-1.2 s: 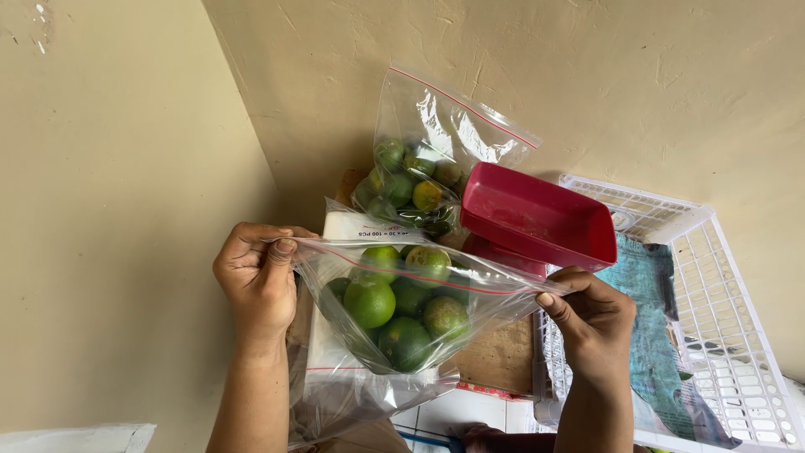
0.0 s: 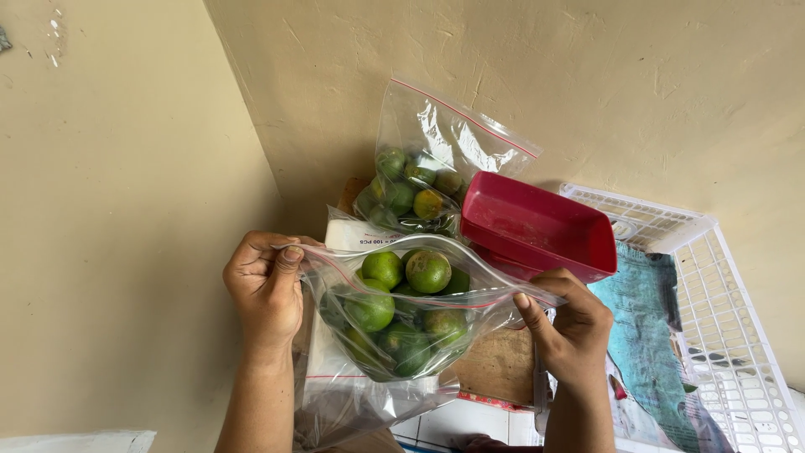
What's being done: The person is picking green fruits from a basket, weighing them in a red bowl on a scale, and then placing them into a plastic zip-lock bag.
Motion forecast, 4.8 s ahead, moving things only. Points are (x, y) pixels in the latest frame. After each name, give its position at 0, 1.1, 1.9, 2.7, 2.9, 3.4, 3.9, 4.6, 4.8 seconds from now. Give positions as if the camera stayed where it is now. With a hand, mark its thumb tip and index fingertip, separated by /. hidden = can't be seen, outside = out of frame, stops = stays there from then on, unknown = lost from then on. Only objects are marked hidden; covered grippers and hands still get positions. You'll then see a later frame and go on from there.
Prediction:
clear zip-lock bag of green citrus fruits: (402, 306) (400, 310) (395, 311) (391, 315) (391, 316) (385, 316) stops
right hand: (517, 296)/(525, 294) (497, 290)/(507, 283) (472, 283)/(477, 276) (458, 280)/(464, 278) (460, 282)/(471, 288) (445, 277)/(449, 278) (423, 274)/(431, 272) (401, 275)/(410, 267) (406, 272)/(409, 273)

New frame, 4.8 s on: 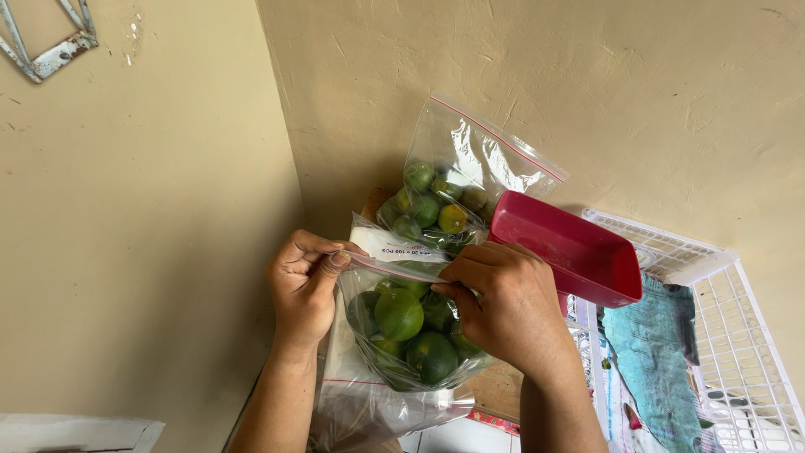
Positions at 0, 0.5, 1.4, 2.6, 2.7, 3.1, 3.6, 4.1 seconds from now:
left hand: (344, 251)/(336, 253) (345, 246)/(338, 250) (375, 263)/(362, 245) (399, 268)/(393, 268) (402, 270)/(396, 272) (413, 278)/(406, 273) (406, 263)/(401, 268) (383, 259)/(382, 264)
right hand: (444, 281)/(448, 283) (426, 277)/(427, 276) (408, 271)/(409, 270) (430, 277)/(428, 276) (423, 279)/(421, 275) (420, 277)/(417, 281) (435, 277)/(440, 277) (466, 279)/(474, 284)

